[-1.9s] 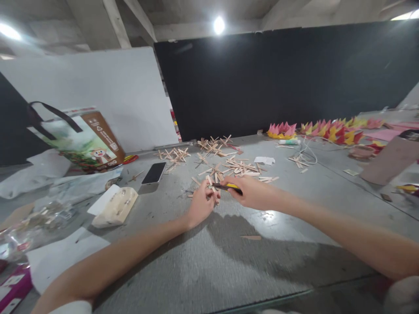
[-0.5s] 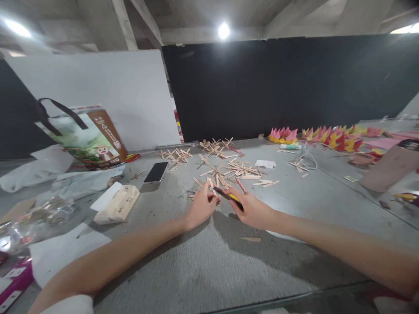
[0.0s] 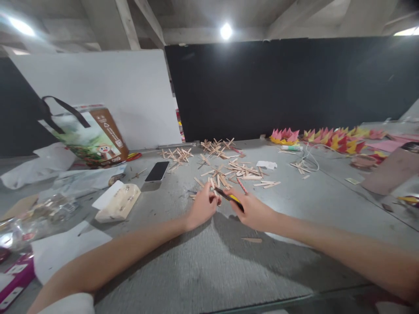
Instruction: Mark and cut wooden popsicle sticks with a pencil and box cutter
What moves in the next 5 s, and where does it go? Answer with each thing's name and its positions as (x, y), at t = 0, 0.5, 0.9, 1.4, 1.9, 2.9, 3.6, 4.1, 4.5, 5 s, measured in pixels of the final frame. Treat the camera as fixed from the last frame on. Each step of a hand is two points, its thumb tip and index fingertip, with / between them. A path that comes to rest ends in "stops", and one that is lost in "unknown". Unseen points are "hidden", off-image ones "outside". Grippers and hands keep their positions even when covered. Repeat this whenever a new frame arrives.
yellow and black box cutter: (230, 198) (242, 192) (248, 192) (240, 202) (240, 203) (235, 183) (231, 184) stops
wooden popsicle stick: (213, 187) (221, 191) (236, 204) (237, 211) (237, 212) (221, 196) (217, 177) stops
left hand: (219, 197)/(218, 191) (225, 196)/(226, 193) (214, 189)/(217, 183) (216, 192)/(220, 186) (216, 193)/(220, 185) (204, 183)/(205, 178) (217, 177)/(215, 169) (220, 182)/(219, 172) (221, 182)/(222, 173) (223, 182)/(226, 175)
right hand: (231, 203)/(222, 196) (244, 197)/(234, 194) (247, 194)/(253, 204) (245, 202)/(249, 207) (247, 203)/(251, 208) (234, 186)/(230, 189) (235, 189)/(226, 175) stops

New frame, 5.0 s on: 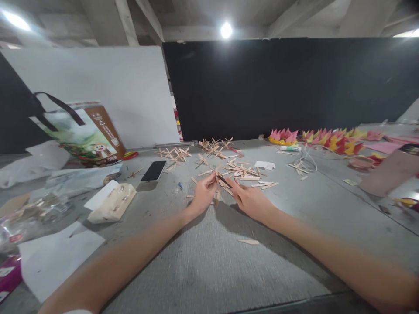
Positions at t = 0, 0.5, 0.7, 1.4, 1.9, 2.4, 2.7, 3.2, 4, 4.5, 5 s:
yellow and black box cutter: (227, 184) (225, 186) (224, 186) (224, 187) (223, 188) (221, 186) (219, 184) (218, 185) (220, 186) (225, 186) (228, 188)
left hand: (220, 183)/(224, 175) (219, 190)/(219, 177) (219, 191)/(219, 174) (219, 193)/(220, 176) (220, 192)/(219, 176) (219, 190)/(216, 175) (218, 189)/(215, 175) (219, 188)/(214, 174) (221, 183)/(216, 174) (220, 181)/(219, 187) (220, 182)/(218, 190)
right hand: (234, 193)/(225, 178) (231, 194)/(222, 181) (230, 195)/(221, 181) (229, 196)/(220, 183) (228, 198)/(219, 183) (226, 194)/(217, 181) (225, 189)/(216, 180) (225, 191)/(216, 180) (228, 194)/(218, 181) (231, 195)/(222, 181) (231, 194)/(225, 185)

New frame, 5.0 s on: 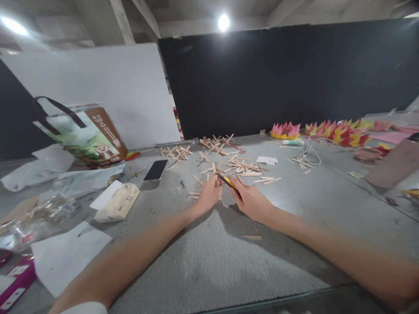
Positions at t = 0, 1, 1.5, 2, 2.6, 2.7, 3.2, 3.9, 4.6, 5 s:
yellow and black box cutter: (230, 184) (230, 184) (233, 184) (233, 185) (230, 180) (229, 179) (229, 178) (229, 187) (251, 182) (260, 186)
wooden popsicle stick: (215, 174) (216, 174) (217, 176) (217, 176) (217, 176) (217, 176) (217, 176) (217, 176) (229, 170) (245, 172)
left hand: (221, 179)/(220, 187) (219, 183)/(221, 189) (221, 183)/(221, 175) (221, 184)/(223, 176) (220, 184)/(223, 178) (220, 185)/(223, 177) (219, 184)/(222, 176) (220, 185)/(222, 176) (232, 176)/(235, 169) (242, 177)/(242, 161)
right hand: (233, 190)/(227, 181) (233, 186)/(229, 188) (234, 188)/(231, 187) (235, 188)/(233, 191) (234, 184)/(237, 191) (234, 184)/(238, 191) (233, 183)/(237, 191) (232, 190)/(231, 194) (248, 179)/(249, 187) (256, 178)/(256, 192)

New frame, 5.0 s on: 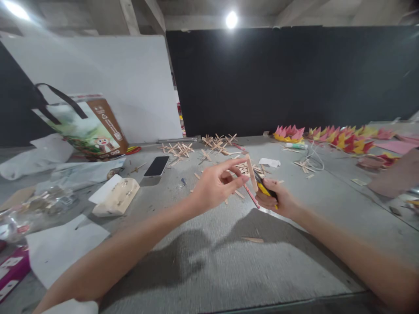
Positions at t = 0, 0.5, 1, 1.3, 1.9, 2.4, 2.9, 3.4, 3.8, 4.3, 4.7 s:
yellow and black box cutter: (264, 188) (262, 193) (256, 192) (256, 190) (243, 191) (241, 191) (240, 189) (240, 193) (239, 191) (236, 186) (238, 183)
wooden popsicle stick: (252, 174) (245, 174) (238, 172) (238, 175) (223, 179) (222, 182) (220, 180) stops
left hand: (249, 178)/(248, 162) (252, 181)/(244, 156) (248, 177)/(240, 156) (245, 179)/(241, 160) (233, 183)/(227, 174) (233, 186)/(229, 179) (231, 186)/(226, 179) (231, 187)/(227, 180) (230, 186)/(226, 179) stops
right hand: (261, 180)/(260, 194) (257, 184)/(253, 196) (252, 183)/(251, 196) (252, 183)/(251, 196) (242, 198)/(234, 186) (241, 195)/(231, 188) (240, 194)/(230, 190) (240, 197)/(231, 189) (239, 196)/(229, 188) (236, 191)/(226, 187) (237, 189)/(227, 185)

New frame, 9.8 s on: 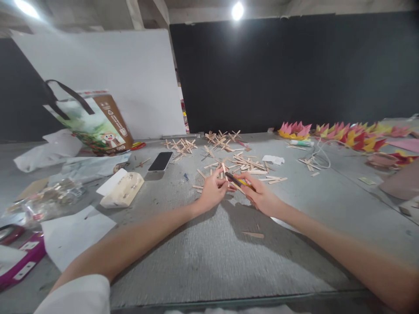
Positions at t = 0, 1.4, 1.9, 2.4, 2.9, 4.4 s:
yellow and black box cutter: (241, 182) (243, 184) (250, 184) (262, 176) (261, 168) (252, 194)
wooden popsicle stick: (224, 171) (223, 171) (227, 176) (227, 170) (236, 164) (240, 206)
left hand: (234, 181)/(229, 171) (232, 181)/(228, 172) (229, 182)/(232, 172) (234, 176)/(228, 165) (245, 172)/(229, 148) (230, 208)/(226, 203)
right hand: (240, 185)/(234, 181) (240, 182)/(234, 179) (247, 182)/(239, 178) (257, 170)/(247, 168) (259, 162)/(253, 159) (249, 198)/(262, 205)

